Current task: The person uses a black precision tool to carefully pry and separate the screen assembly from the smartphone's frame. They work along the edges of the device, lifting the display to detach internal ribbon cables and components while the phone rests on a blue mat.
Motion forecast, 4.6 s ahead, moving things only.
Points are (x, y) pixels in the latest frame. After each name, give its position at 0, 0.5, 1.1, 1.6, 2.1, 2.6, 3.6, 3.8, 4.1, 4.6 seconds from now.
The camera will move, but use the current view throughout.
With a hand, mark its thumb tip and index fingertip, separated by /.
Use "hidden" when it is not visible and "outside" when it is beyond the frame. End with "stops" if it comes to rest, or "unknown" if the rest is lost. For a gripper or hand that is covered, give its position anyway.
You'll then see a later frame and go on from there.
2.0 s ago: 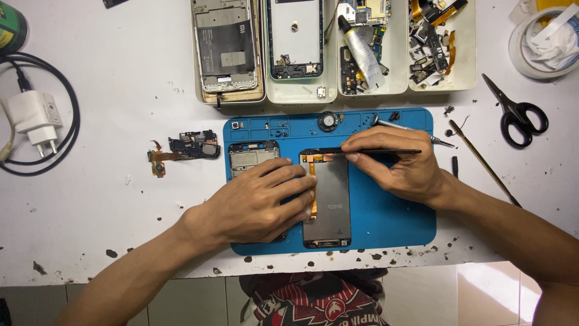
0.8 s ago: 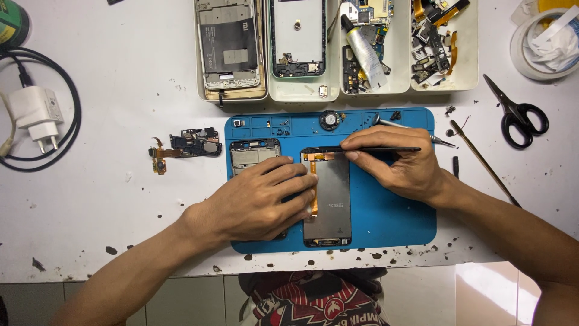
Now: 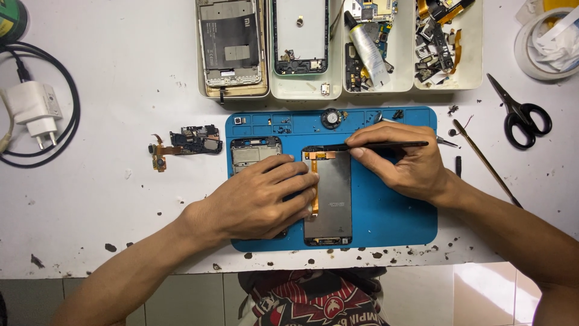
black precision tweezers: (373, 146) (372, 146) (373, 146) (371, 147) (368, 149) (358, 159) (361, 158) (360, 157) (361, 156) (359, 151)
right hand: (352, 146)/(347, 143) (354, 146)/(347, 143) (354, 147)/(347, 144) (353, 147)/(347, 144) (353, 148)/(345, 144) (343, 159)/(335, 155) (344, 156)/(336, 151) (344, 157)/(337, 152) (348, 154)/(338, 147) (341, 152)/(335, 146)

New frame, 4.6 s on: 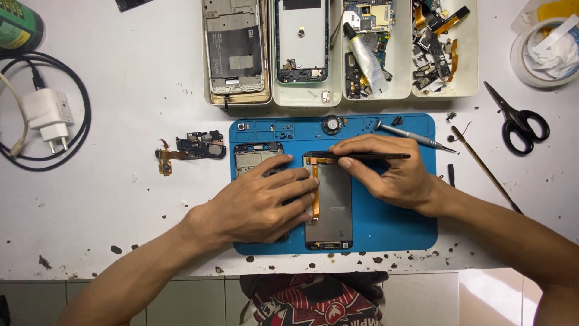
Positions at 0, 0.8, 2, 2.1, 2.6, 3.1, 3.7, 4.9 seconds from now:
left hand: (313, 215)/(314, 202) (312, 214)/(314, 202) (312, 216)/(314, 202) (312, 216)/(314, 202) (313, 215)/(314, 202) (313, 216)/(314, 203) (313, 216)/(314, 203) (302, 179)/(304, 169)

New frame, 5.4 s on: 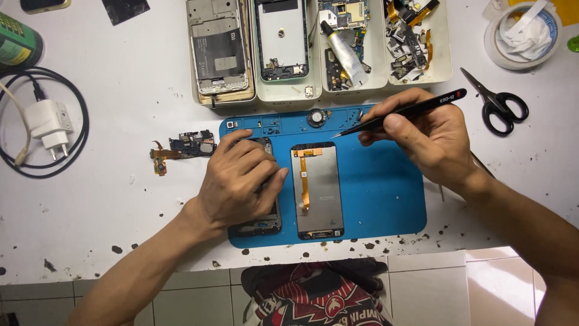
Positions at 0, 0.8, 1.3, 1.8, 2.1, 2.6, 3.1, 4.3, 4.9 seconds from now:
black precision tweezers: (400, 114) (392, 143) (403, 142) (407, 132) (421, 124) (440, 152) (415, 163) (404, 152) (388, 145)
phone screen panel with orange ribbon cable: (318, 190) (318, 190) (318, 190) (318, 193) (317, 190) (335, 170) (330, 173) (329, 171) (325, 172)
left hand: (287, 168)/(280, 174) (305, 192)/(305, 163) (319, 225)/(324, 150) (313, 212)/(319, 137) (309, 173)/(314, 155) (306, 167)/(317, 151) (311, 173)/(324, 155) (311, 170)/(321, 158) (310, 170)/(321, 159)
right hand: (384, 119)/(373, 112) (363, 158)/(369, 146) (373, 159)/(374, 145) (377, 149)/(378, 136) (393, 130)/(387, 122) (401, 156)/(401, 139) (372, 165)/(371, 158) (367, 161)/(363, 152) (351, 155)/(347, 146)

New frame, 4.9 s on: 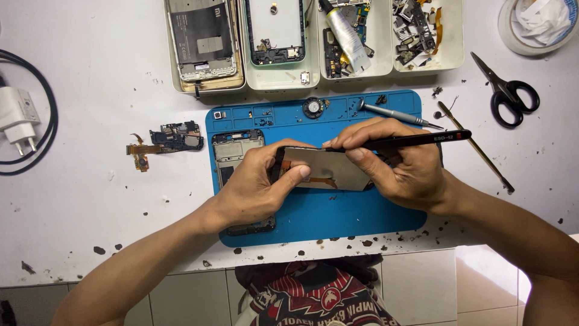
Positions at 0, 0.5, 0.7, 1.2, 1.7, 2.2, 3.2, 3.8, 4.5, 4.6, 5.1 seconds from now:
black precision tweezers: (394, 142) (397, 143) (398, 142) (399, 142) (402, 143) (398, 144) (388, 151) (388, 156) (392, 152) (405, 137) (441, 124)
left hand: (307, 168)/(318, 155) (307, 170)/(319, 157) (308, 170)/(319, 157) (307, 170)/(319, 157) (308, 171)/(319, 160) (308, 170)/(320, 159) (308, 171)/(320, 158) (308, 171)/(321, 160) (309, 172)/(320, 156) (309, 173)/(315, 154) (303, 165)/(300, 131)
right hand: (352, 153)/(348, 143) (354, 153)/(350, 142) (355, 153)/(352, 142) (356, 153)/(354, 141) (359, 152)/(358, 144) (355, 155)/(354, 145) (346, 162)/(346, 150) (344, 163)/(343, 154) (349, 157)/(350, 145) (364, 151)/(365, 134) (404, 141)/(402, 122)

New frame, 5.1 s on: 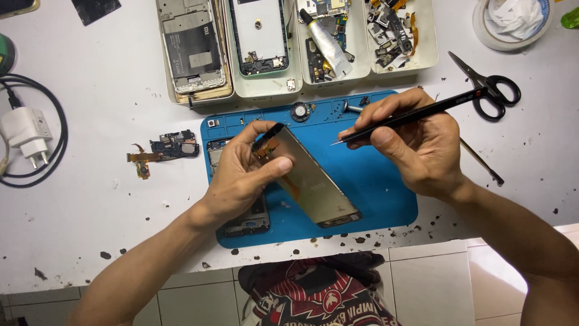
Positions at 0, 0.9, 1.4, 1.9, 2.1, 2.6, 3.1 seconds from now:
black precision tweezers: (409, 117) (380, 160) (375, 159) (376, 160) (376, 156) (372, 147) (373, 142)
phone screen panel with orange ribbon cable: (306, 177) (279, 170) (280, 170) (279, 172) (281, 174) (285, 178) (287, 182)
right hand: (376, 135)/(375, 118) (338, 174)/(340, 161) (332, 173)/(336, 160) (331, 171)/(335, 162) (334, 171)/(336, 162) (337, 169)/(339, 161) (339, 167)/(341, 158)

